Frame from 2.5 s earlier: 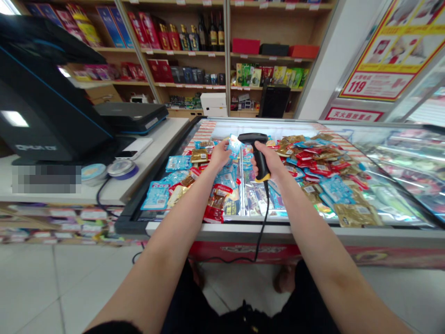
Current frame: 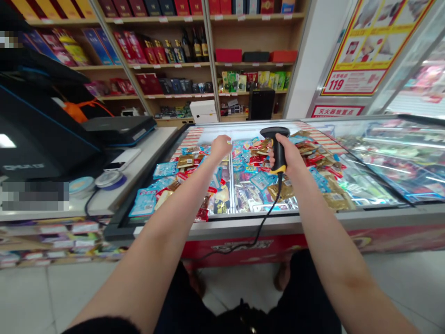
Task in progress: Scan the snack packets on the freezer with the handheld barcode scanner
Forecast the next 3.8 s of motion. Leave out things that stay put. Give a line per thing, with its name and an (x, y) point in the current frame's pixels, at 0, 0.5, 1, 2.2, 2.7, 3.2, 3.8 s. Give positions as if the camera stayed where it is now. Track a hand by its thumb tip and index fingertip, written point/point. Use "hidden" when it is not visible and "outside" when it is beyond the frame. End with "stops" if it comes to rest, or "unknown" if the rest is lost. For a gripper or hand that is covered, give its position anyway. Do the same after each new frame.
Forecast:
black and yellow barcode scanner: (277, 145) (234, 155) (233, 155) (234, 155) (284, 143) (324, 147) (251, 149)
light blue snack packet: hidden (213, 153) (215, 157) (217, 152) (255, 140) (294, 140) hidden
left hand: (229, 148)/(231, 142) (217, 167)/(206, 159) (213, 158)/(209, 156) (212, 156)/(211, 151) (252, 145)/(247, 139) (285, 138)/(283, 136) (213, 147)/(212, 144)
right hand: (276, 133)/(272, 144) (229, 145)/(231, 155) (227, 144)/(230, 156) (230, 144)/(230, 157) (279, 130)/(275, 144) (327, 133)/(316, 145) (247, 139)/(247, 150)

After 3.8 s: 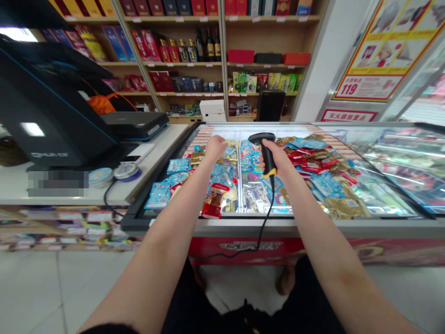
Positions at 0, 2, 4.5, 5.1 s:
black and yellow barcode scanner: (266, 149) (259, 158) (252, 152) (248, 155)
left hand: (225, 146)/(225, 142) (238, 143)/(234, 144) (214, 147)/(212, 149) (209, 153)/(203, 150)
right hand: (262, 139)/(262, 150) (252, 153)/(255, 161) (245, 142)/(250, 152) (240, 147)/(245, 156)

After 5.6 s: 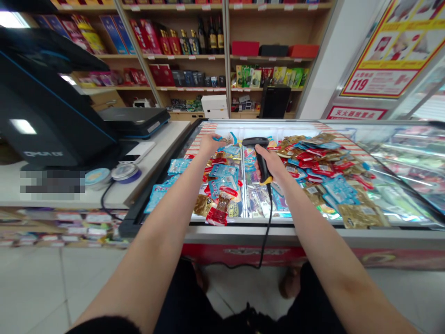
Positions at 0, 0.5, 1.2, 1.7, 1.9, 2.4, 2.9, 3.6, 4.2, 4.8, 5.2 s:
black and yellow barcode scanner: (260, 154) (261, 155) (264, 155) (318, 146) (335, 147) (322, 149) (264, 152) (258, 154) (270, 157) (269, 161) (269, 162)
light blue snack packet: (222, 140) (233, 145) (235, 146) (277, 137) (305, 144) hidden hidden hidden hidden hidden hidden
light blue snack packet: hidden hidden hidden (232, 149) (232, 149) (232, 149) (232, 149) (233, 145) (242, 144) stops
left hand: (225, 145)/(222, 140) (234, 151)/(233, 147) (236, 151)/(235, 148) (282, 137)/(276, 136) (297, 143)/(295, 142) (276, 151)/(276, 148) (226, 149)/(226, 148) (233, 151)/(227, 142) (243, 150)/(237, 145) (237, 150)/(235, 143) (237, 150)/(234, 144)
right hand: (253, 144)/(255, 155) (256, 144)/(258, 157) (259, 145)/(260, 157) (316, 132)/(306, 145) (338, 132)/(323, 145) (322, 135)/(314, 147) (257, 140)/(259, 152) (250, 144)/(253, 155) (265, 147)/(265, 158) (263, 153)/(263, 162) (263, 153)/(264, 163)

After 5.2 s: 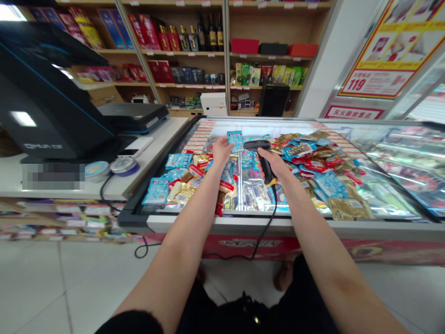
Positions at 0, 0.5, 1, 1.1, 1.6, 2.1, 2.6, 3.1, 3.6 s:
black and yellow barcode scanner: (263, 157) (277, 152) (335, 147) (336, 150) (296, 150) (246, 153) (245, 154) (248, 154) (249, 152)
light blue snack packet: (235, 141) (246, 141) (299, 140) (300, 140) hidden hidden hidden hidden hidden
small red snack packet: hidden hidden hidden hidden hidden (217, 150) (223, 151) (224, 148) (226, 145)
left hand: (233, 146)/(231, 140) (246, 147)/(243, 140) (294, 135)/(288, 129) (292, 141)/(289, 134) (256, 146)/(256, 141) (219, 155)/(214, 151) (228, 160)/(221, 156) (227, 156)/(223, 155) (226, 155)/(225, 151)
right hand: (257, 149)/(258, 158) (273, 141)/(272, 152) (338, 133)/(326, 145) (338, 135)/(327, 147) (293, 137)/(290, 150) (238, 142)/(242, 153) (239, 146)/(240, 155) (241, 144)/(244, 155) (242, 141)/(244, 153)

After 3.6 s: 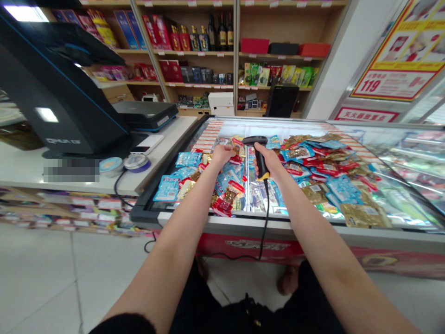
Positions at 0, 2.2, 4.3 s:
black and yellow barcode scanner: (259, 152) (335, 141) (263, 149)
right hand: (253, 141)/(255, 153) (337, 127)/(326, 141) (259, 141)/(259, 150)

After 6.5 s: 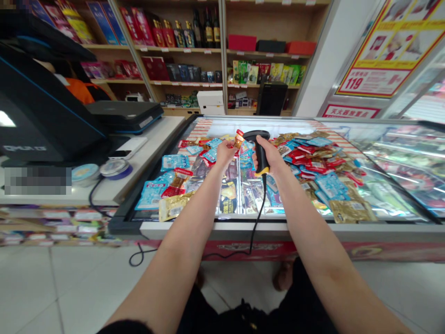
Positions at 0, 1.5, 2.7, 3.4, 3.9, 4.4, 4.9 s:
black and yellow barcode scanner: (259, 148) (269, 146) (244, 150) (248, 149) (247, 150) (280, 143) (325, 142)
light blue snack packet: hidden (228, 149) (226, 149) (228, 146) (228, 148) (254, 141) (298, 145)
left hand: (236, 150)/(235, 146) (227, 148)/(229, 142) (222, 150)/(220, 144) (224, 149)/(222, 144) (224, 150)/(222, 145) (253, 142)/(250, 138) (285, 148)/(290, 139)
right hand: (256, 134)/(254, 147) (265, 132)/(264, 145) (240, 138)/(240, 151) (243, 136)/(242, 149) (243, 136)/(243, 151) (277, 129)/(273, 144) (330, 125)/(316, 140)

